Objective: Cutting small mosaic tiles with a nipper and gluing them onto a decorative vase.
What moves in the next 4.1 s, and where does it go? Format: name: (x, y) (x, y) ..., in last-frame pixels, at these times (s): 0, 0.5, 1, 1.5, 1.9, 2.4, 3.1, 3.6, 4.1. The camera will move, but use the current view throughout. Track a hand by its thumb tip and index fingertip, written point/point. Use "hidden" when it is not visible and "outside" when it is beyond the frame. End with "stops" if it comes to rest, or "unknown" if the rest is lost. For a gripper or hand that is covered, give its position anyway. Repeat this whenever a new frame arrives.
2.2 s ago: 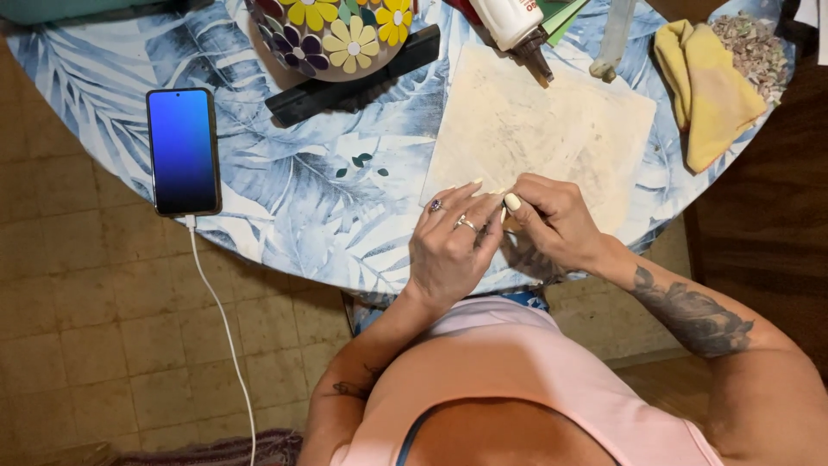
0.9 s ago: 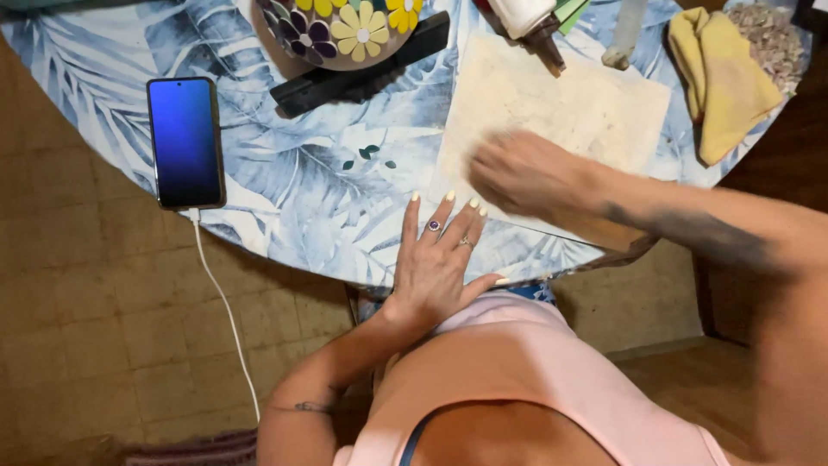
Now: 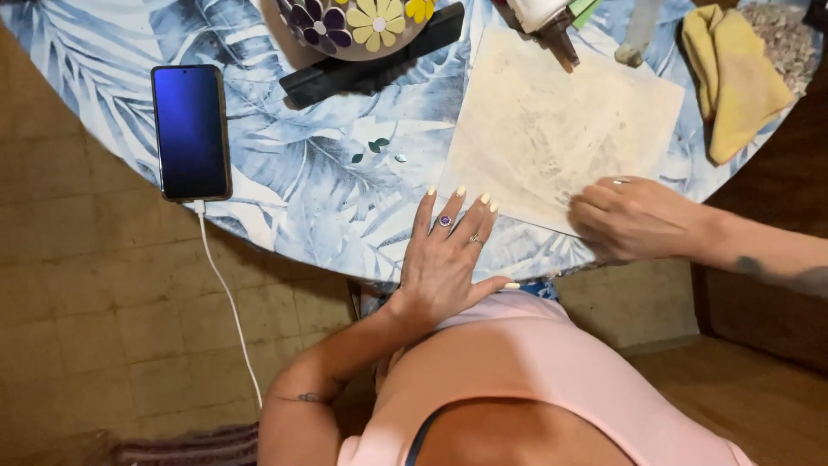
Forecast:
small dark green tile: hidden hidden hidden hidden (462, 19) (448, 15) (442, 28) (456, 26) (457, 74)
left hand: (512, 282)/(491, 208) (513, 280)/(488, 210) (514, 286)/(491, 213) (521, 264)/(499, 200) (466, 30)/(453, 9) (433, 26)/(442, 1) (429, 36)/(442, 14) (433, 44)/(450, 11) (457, 80)/(447, 74)
right hand: (575, 233)/(587, 222) (505, 193)/(515, 188) (470, 170)/(479, 159) (631, 163)/(623, 165) (478, 28)/(474, 52) (466, 1)/(467, 47) (446, 22)/(464, 53) (448, 40)/(469, 59) (475, 64)/(465, 62)

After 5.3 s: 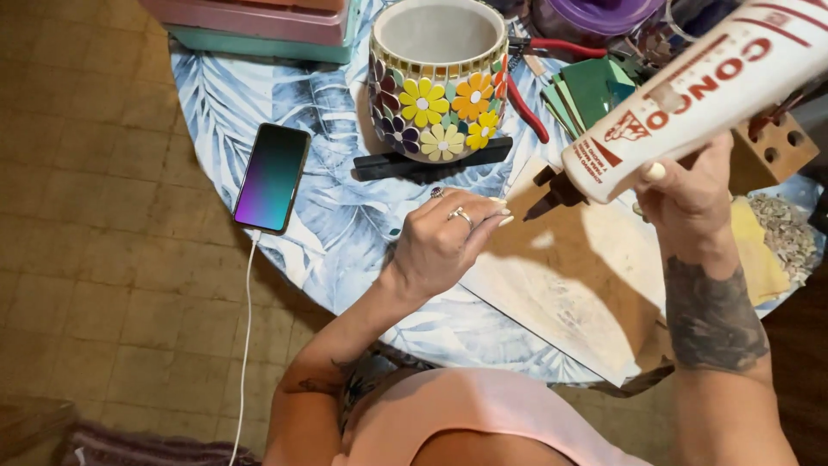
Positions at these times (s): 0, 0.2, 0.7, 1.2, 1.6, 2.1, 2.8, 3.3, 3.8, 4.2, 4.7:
small dark green tile: hidden hidden hidden hidden hidden hidden (479, 179) (472, 174) (479, 120) (459, 78) (450, 75)
white glue bottle: (692, 97) (693, 120) (683, 123) (681, 122) (678, 123) (593, 56) (476, 3) stops
left hand: (505, 216)/(499, 208) (501, 216)/(494, 212) (500, 218)/(493, 214) (500, 218)/(493, 214) (495, 211)/(492, 214) (484, 218)/(480, 210) (462, 178)/(466, 189) (458, 176)/(469, 180) (450, 170)/(461, 170) (434, 134)/(430, 117) (440, 128)/(432, 103)
right hand: (641, 166)/(648, 103) (643, 175)/(688, 93) (635, 176)/(695, 99) (632, 176)/(691, 97) (629, 177)/(676, 100) (580, 100)/(603, 82) (507, 174)/(502, 157) (484, 169)/(475, 173) (489, 119)/(486, 114) (474, 80)/(472, 78) (463, 82)/(460, 78)

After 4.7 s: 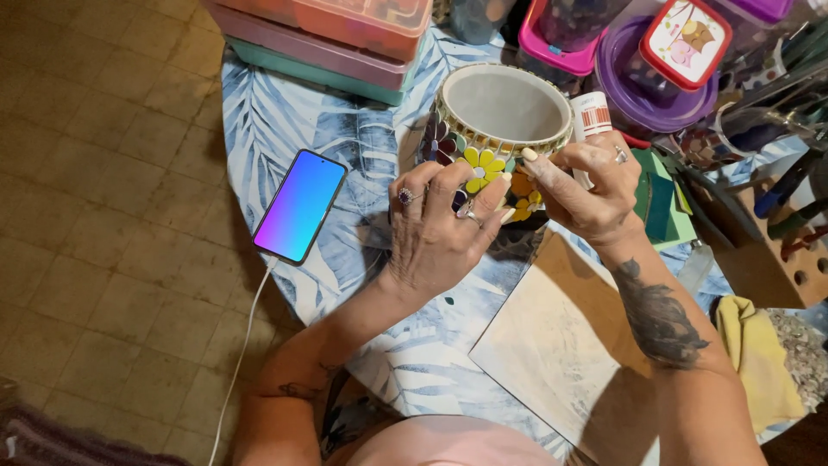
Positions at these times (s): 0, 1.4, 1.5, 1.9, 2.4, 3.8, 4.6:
small dark green tile: (520, 157) (518, 159) (519, 158) (518, 159) (519, 159) (502, 160) hidden
left hand: (502, 208)/(502, 185) (503, 206)/(509, 169) (503, 206)/(509, 169) (501, 205)/(509, 168) (502, 203)/(511, 168) (480, 204)/(480, 178) (472, 202)/(476, 175)
right hand: (533, 167)/(529, 161) (529, 156)/(537, 154) (531, 155)/(536, 153) (531, 157)/(536, 156) (532, 160)/(539, 157) (518, 193)/(514, 180) (525, 198)/(516, 165)

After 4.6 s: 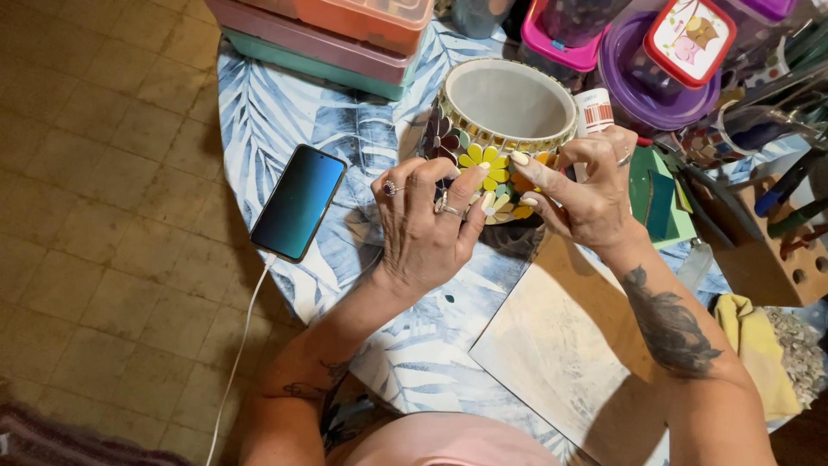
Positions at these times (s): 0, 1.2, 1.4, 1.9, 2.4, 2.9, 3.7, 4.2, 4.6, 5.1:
left hand: (477, 199)/(481, 172) (466, 206)/(473, 184) (466, 206)/(473, 185) (467, 202)/(471, 181) (467, 204)/(473, 181) (499, 295)/(502, 291) (566, 458)/(565, 425) (573, 439)/(565, 425) (558, 360)/(598, 374) (559, 350)/(595, 352)
right hand: (530, 196)/(521, 161) (540, 173)/(532, 167) (533, 176)/(525, 167) (522, 201)/(519, 157) (532, 197)/(517, 160) (535, 325)/(540, 335) outside/(568, 456) (595, 459)/(598, 444) (717, 255)/(719, 247) (685, 205)/(694, 219)

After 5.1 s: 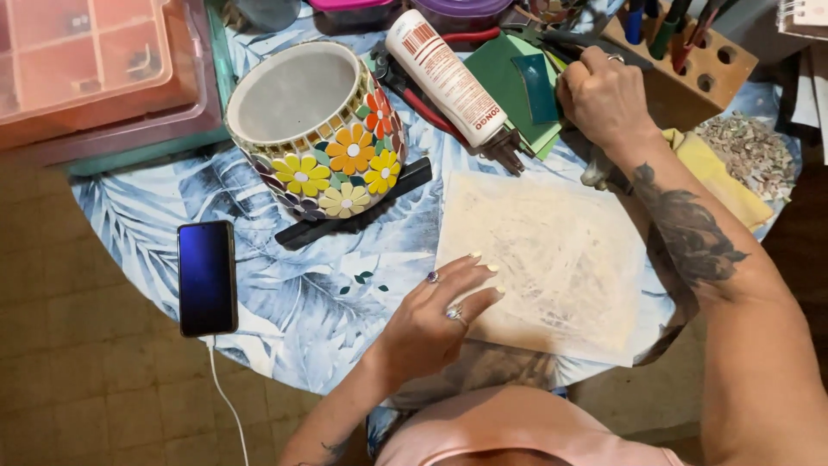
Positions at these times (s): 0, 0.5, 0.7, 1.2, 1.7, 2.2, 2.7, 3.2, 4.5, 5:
white glue bottle: (449, 82) (449, 82) (449, 82) (449, 82) (449, 82) (449, 82) (437, 74) (577, 71) (592, 85) (592, 85)
lime green glass piece: (556, 62) (579, 77) (578, 111) (490, 261) (472, 278) (457, 283) (456, 282) (462, 282) (442, 279) (406, 315)
red-handled tile nipper: (399, 80) (399, 80) (399, 80) (399, 80) (399, 80) (399, 80) (399, 80) (399, 80) (398, 87) (501, 146)
left hand: (465, 302)/(495, 289) (486, 329)/(513, 314) (502, 319)/(521, 283) (481, 278)/(491, 246) (466, 293)/(472, 266) (450, 293)/(460, 274) (450, 291)/(461, 274) (456, 291)/(465, 272) (436, 287)/(443, 271) (404, 323)/(389, 286)
right hand: (566, 73)/(581, 82) (599, 81)/(614, 91) (606, 131)/(622, 150) (521, 330)/(531, 327) (623, 111)/(636, 120) (565, 83)/(563, 82) (445, 114)/(471, 69) (589, 112)/(619, 68) (426, 70)/(434, 73) (588, 173)/(594, 189)

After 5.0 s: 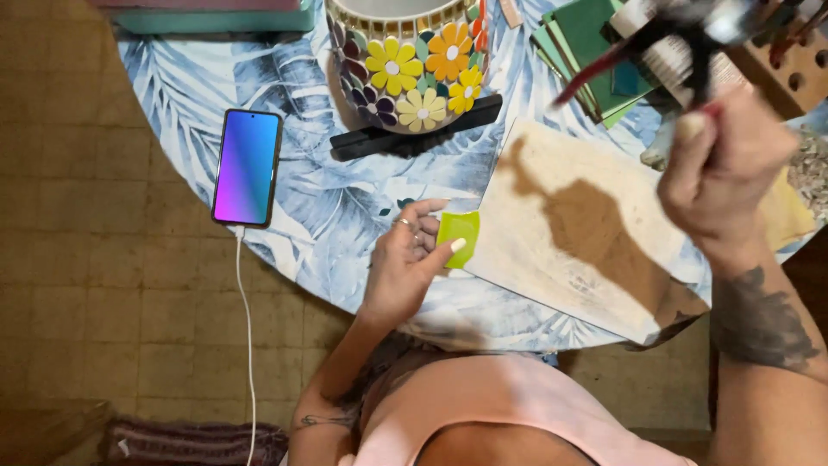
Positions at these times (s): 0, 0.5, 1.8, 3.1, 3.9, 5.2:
lime green glass piece: (457, 238) (402, 229) (419, 228) (446, 221) hidden (509, 36)
red-handled tile nipper: (673, 36) (462, 198) (488, 209) (524, 218) (809, 263) (459, 228)
small lime green glass chip: hidden hidden hidden hidden (665, 246) (410, 238)
left hand: (458, 243)/(447, 206) (394, 231)/(393, 214) (427, 228)/(428, 212) (435, 224)/(447, 206) (566, 34)/(584, 22) (401, 242)/(407, 234)
right hand: (700, 117)/(690, 142) (490, 199)/(482, 161) (535, 219)/(514, 191) (504, 235)/(513, 208) (670, 248)/(699, 244) (478, 231)/(479, 208)

